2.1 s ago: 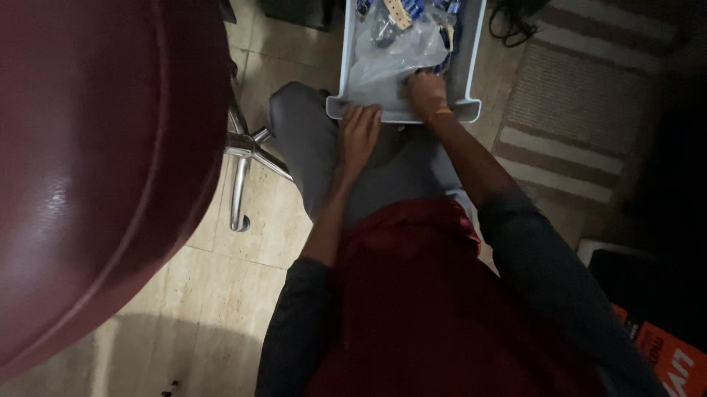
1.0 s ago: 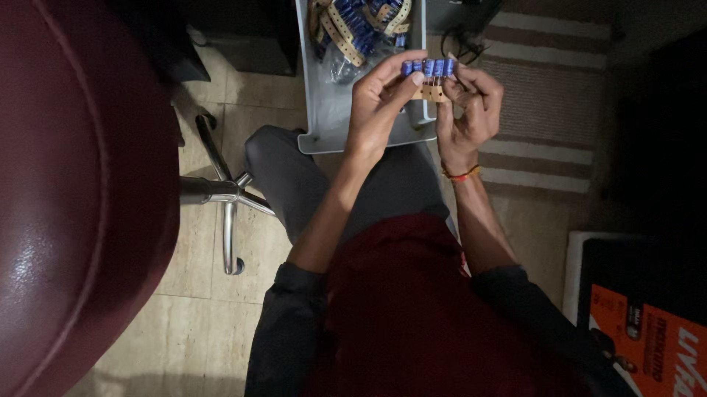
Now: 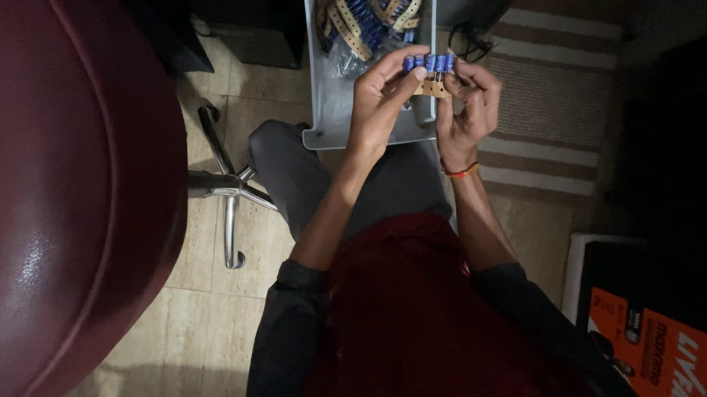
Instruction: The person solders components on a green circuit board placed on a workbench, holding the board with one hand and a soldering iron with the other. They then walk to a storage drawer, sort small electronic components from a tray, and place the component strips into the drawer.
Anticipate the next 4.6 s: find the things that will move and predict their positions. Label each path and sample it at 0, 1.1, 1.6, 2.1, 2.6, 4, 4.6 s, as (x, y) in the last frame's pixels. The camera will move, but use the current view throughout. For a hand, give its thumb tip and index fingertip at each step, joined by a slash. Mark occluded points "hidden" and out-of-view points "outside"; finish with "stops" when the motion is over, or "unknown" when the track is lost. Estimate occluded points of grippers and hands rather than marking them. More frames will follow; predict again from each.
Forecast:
clear plastic bag: (359, 62) (350, 72) (380, 53) stops
short strip of blue capacitors: (429, 72) (356, 160) (359, 160) (353, 148) (358, 146) (377, 90) (375, 89)
long strip of blue capacitors: (356, 24) (356, 24) (357, 27) (360, 64) stops
curved strip of blue capacitors: hidden hidden hidden hidden (406, 27) (418, 74) (424, 70)
left hand: (421, 73)/(425, 47) (349, 132)/(355, 128) (351, 131)/(358, 129) (346, 121)/(353, 119) (353, 116)/(358, 117) (402, 81)/(402, 72) (395, 81)/(400, 70)
right hand: (444, 85)/(449, 84) (351, 105)/(355, 67) (355, 33)/(372, 22) (362, 102)/(374, 95) (401, 79)/(419, 31) (429, 73)/(426, 64) (433, 79)/(436, 68)

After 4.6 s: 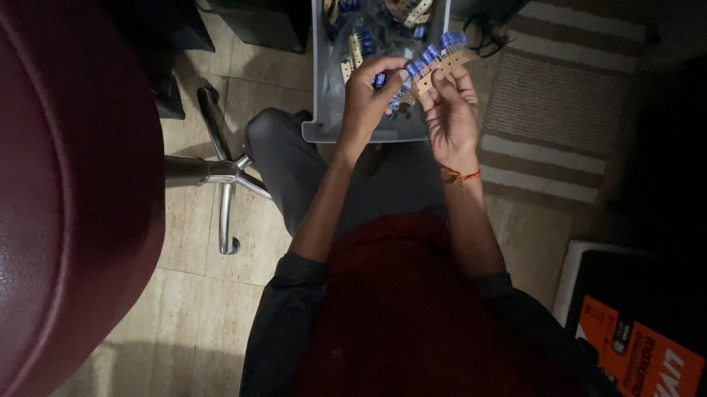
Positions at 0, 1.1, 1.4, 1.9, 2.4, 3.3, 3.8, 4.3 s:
short strip of blue capacitors: (380, 82) (372, 96) (366, 148) (342, 147) (337, 156) (338, 159) (364, 151) (363, 156)
curved strip of blue capacitors: (433, 64) (417, 78) (378, 122) (364, 130) (339, 133) (342, 136) (363, 126) (364, 131)
small dark capacitor: hidden hidden hidden hidden hidden (407, 93) (426, 74) (461, 103)
left hand: (402, 75)/(407, 63) (396, 78)/(398, 71) (371, 112)/(372, 115) (339, 110)/(347, 109) (322, 114)/(343, 103) (328, 118)/(344, 107) (352, 102)/(372, 89) (356, 110)/(371, 99)
right hand: (442, 75)/(446, 63) (427, 78)/(430, 68) (375, 124)/(369, 117) (373, 134)/(371, 105) (363, 107)/(350, 83) (402, 86)/(404, 87) (432, 86)/(423, 90) (454, 107)/(459, 124)

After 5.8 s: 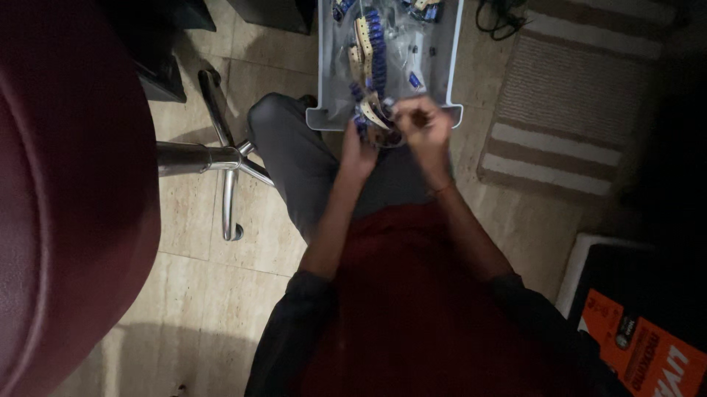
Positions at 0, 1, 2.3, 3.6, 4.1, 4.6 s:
clear plastic bag: (394, 40) (368, 28) (377, 45) outside stops
curved strip of blue capacitors: (376, 115) hidden (396, 104) (396, 104) hidden hidden
left hand: (355, 94)/(375, 84) (421, 70)/(425, 71) (379, 88)/(372, 92) (352, 68)/(336, 47) (401, 52)/(406, 34) (417, 64)/(425, 54)
right hand: (396, 104)/(397, 104) (361, 22)/outside (383, 0)/outside unknown

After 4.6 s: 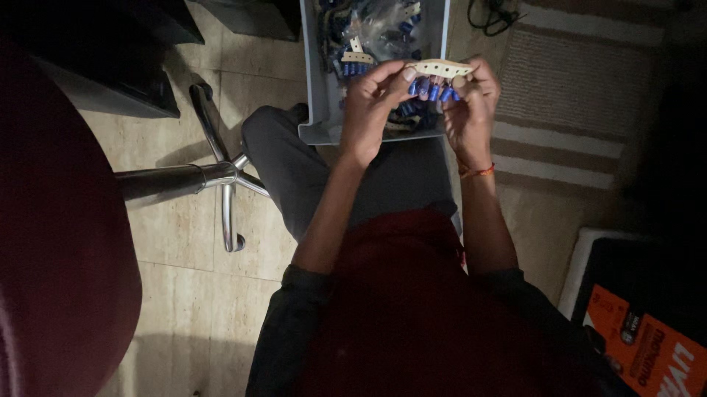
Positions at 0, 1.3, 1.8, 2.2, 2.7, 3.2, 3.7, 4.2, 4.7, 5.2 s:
short bent strip of blue capacitors: (437, 79) (436, 71) (426, 82) (416, 50) (433, 1) (431, 5) (412, 98) hidden hidden hidden
long arched strip of blue capacitors: hidden hidden hidden hidden hidden hidden hidden hidden (366, 8) (374, 39)
left hand: (408, 76)/(416, 65) (404, 97)/(415, 70) (403, 79)/(417, 60) (394, 42)/(394, 32) outside outside (366, 64)/(358, 30) (324, 138)/(328, 131) (347, 122)/(351, 117) (361, 55)/(360, 39)
right hand: (460, 76)/(460, 75) (454, 66)/(444, 64) (442, 81)/(430, 77) (444, 59)/(431, 49) (465, 25)/(449, 8) (461, 25)/(448, 14) (422, 68)/(414, 62) (383, 22)/(382, 1) (353, 2)/outside (383, 29)/(390, 19)

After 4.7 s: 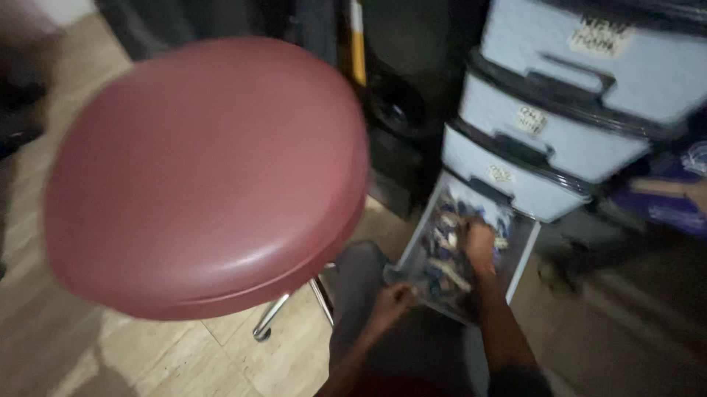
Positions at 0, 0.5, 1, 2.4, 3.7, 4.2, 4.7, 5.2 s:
clear plastic bag: (482, 235) (488, 239) (498, 246) stops
long arched strip of blue capacitors: (464, 226) (463, 245) (489, 209) (526, 223) (438, 278) stops
small dark capacitor: hidden hidden hidden hidden hidden (500, 252) (499, 256) (487, 228)
left hand: (414, 290)/(418, 289) (449, 250)/(452, 240) (457, 208)/(455, 196) (495, 219)/(492, 225) (426, 297)/(425, 287) (467, 255)/(466, 244) (484, 252)/(487, 247) (475, 228)/(479, 227)
right hand: (456, 219)/(461, 219) (471, 243)/(477, 240) (528, 193)/(525, 190) (577, 210)/(570, 213) (489, 233)/(491, 230) (500, 252)/(503, 242) (501, 264)/(507, 250) (495, 239)/(499, 226)

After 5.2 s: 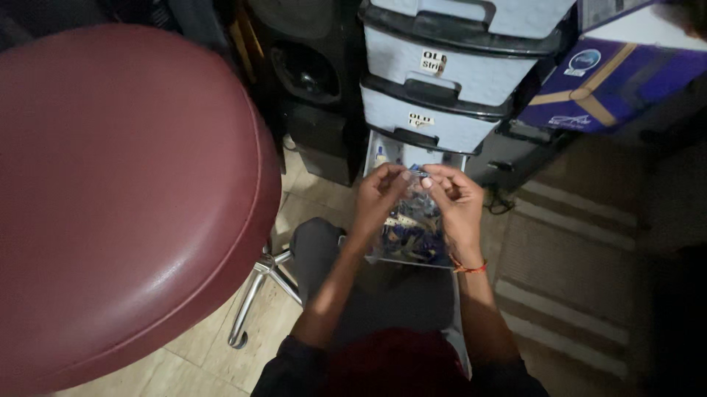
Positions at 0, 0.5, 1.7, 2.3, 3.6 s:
long arched strip of blue capacitors: (392, 231) (392, 231) (392, 231) (384, 213) (409, 169)
small dark capacitor: (418, 172) (426, 157) (421, 227) hidden hidden
left hand: (407, 175)/(411, 173) (413, 159)/(415, 154) (376, 259)/(380, 263) (374, 251)/(386, 248) (371, 227)/(371, 226)
right hand: (427, 181)/(428, 168) (432, 170)/(440, 148) (418, 233)/(424, 221) (378, 228)/(386, 203) (409, 248)/(408, 230)

